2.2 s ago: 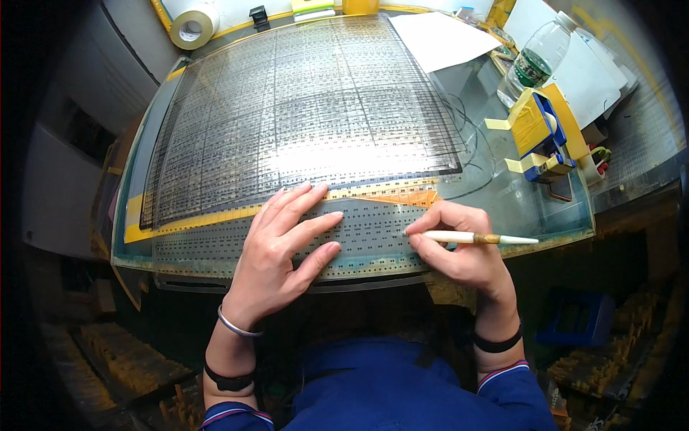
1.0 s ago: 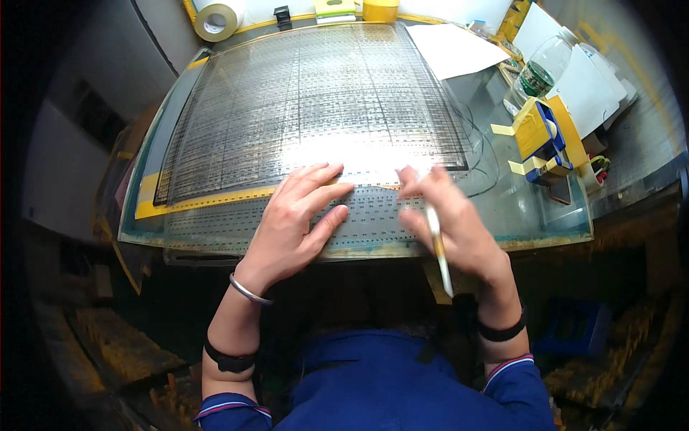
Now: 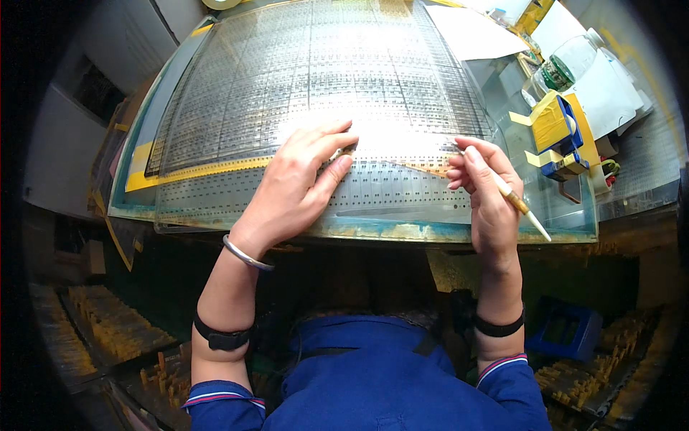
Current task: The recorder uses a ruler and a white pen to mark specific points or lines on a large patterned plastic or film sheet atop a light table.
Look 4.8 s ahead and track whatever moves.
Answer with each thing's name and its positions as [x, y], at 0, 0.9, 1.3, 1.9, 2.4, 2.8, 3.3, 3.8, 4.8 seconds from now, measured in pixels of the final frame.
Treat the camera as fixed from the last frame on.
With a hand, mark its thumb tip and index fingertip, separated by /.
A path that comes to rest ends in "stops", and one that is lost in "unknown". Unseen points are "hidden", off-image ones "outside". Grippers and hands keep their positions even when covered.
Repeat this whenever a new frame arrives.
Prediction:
white pen-shaped tool: [506, 192] [496, 209] [497, 210] [500, 216] [480, 218] [483, 226] [487, 222] [487, 224] [491, 219]
left hand: [346, 160]/[351, 138] [325, 163]/[339, 141] [326, 173]/[340, 149] [330, 175]/[342, 152] [330, 175]/[340, 154] [330, 173]/[341, 158] stops
right hand: [466, 153]/[453, 139] [454, 173]/[452, 155] [457, 175]/[452, 157] [437, 195]/[449, 214] [423, 196]/[441, 214] [424, 203]/[444, 218] [424, 202]/[442, 217] [424, 203]/[442, 217] [423, 204]/[438, 213]

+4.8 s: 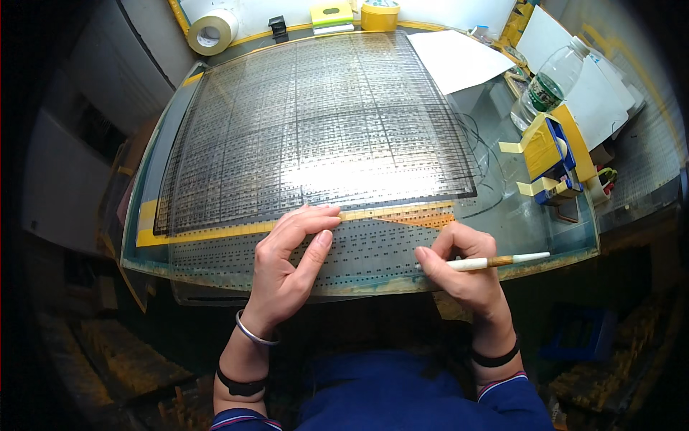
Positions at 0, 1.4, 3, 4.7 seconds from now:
white pen-shaped tool: [482, 263] [449, 276] stops
right hand: [416, 255]/[431, 261] [389, 273]/[395, 270] stops

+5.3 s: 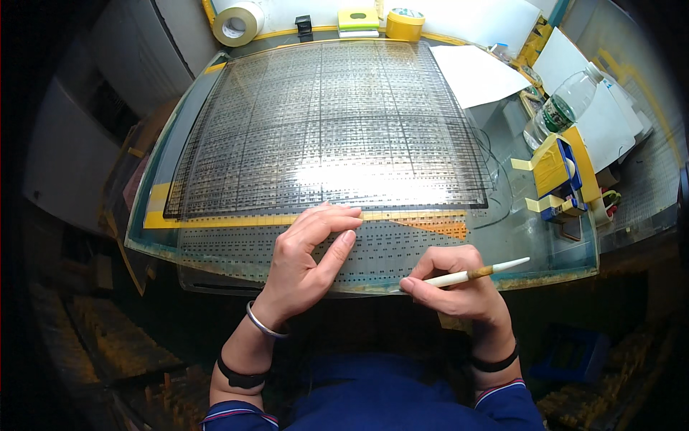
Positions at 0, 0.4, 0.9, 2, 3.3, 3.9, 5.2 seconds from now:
white pen-shaped tool: [463, 277] [458, 277] [479, 276] [490, 281] [516, 269] [493, 257] [490, 267]
right hand: [404, 285]/[414, 286] [401, 282]/[413, 284] [429, 268]/[431, 265] [439, 289]/[441, 287] [478, 232]/[478, 228] [450, 229]/[453, 231] [436, 257]/[441, 256]

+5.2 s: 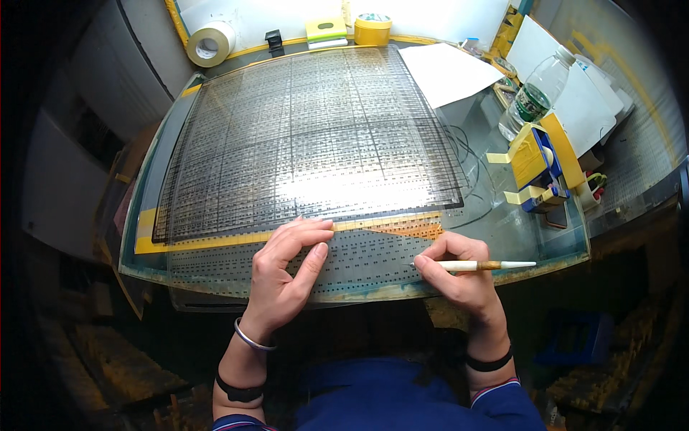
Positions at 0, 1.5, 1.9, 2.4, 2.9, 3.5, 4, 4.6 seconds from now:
white pen-shaped tool: [472, 265] [460, 286] [491, 273] [487, 278] [484, 277] [479, 281] stops
left hand: [325, 246]/[330, 235] [294, 228]/[298, 205] [295, 229]/[299, 206] [295, 233]/[307, 219] [301, 235]/[309, 223] stops
right hand: [415, 260]/[421, 259] [419, 253]/[414, 253] [457, 237]/[440, 254] [451, 238]/[435, 253] [448, 238]/[434, 253] [443, 241]/[434, 253] stops

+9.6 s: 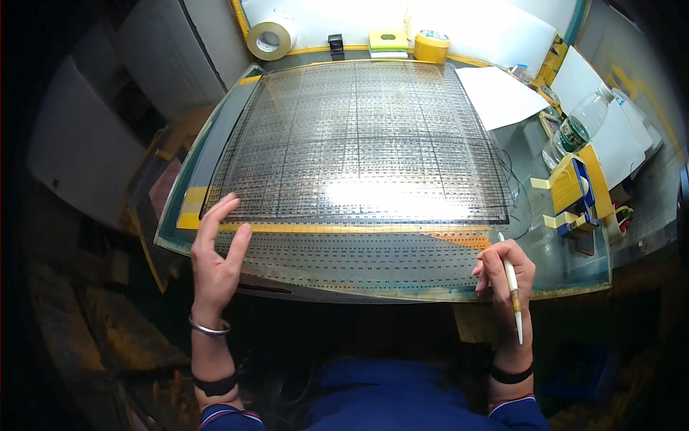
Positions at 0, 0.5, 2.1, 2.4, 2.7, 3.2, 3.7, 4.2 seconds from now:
white pen-shaped tool: [512, 287] [514, 284] [514, 284] [495, 271] [491, 272] [484, 256] stops
large patterned transparent film sheet: [363, 170] [359, 173] [388, 174] stops
left hand: [245, 230]/[237, 200] [282, 256]/[263, 215] [350, 305]/[368, 294] [323, 304]/[330, 276] [268, 271]/[263, 240] [328, 267]/[328, 229] [334, 258]/[331, 232] [337, 255]/[335, 224]
right hand: [484, 252]/[480, 259] [487, 249]/[485, 256] [492, 250]/[500, 235] [472, 249]/[485, 232] [469, 252]/[479, 234] [447, 238]/[444, 223] [439, 248]/[440, 241] [440, 250]/[440, 244]

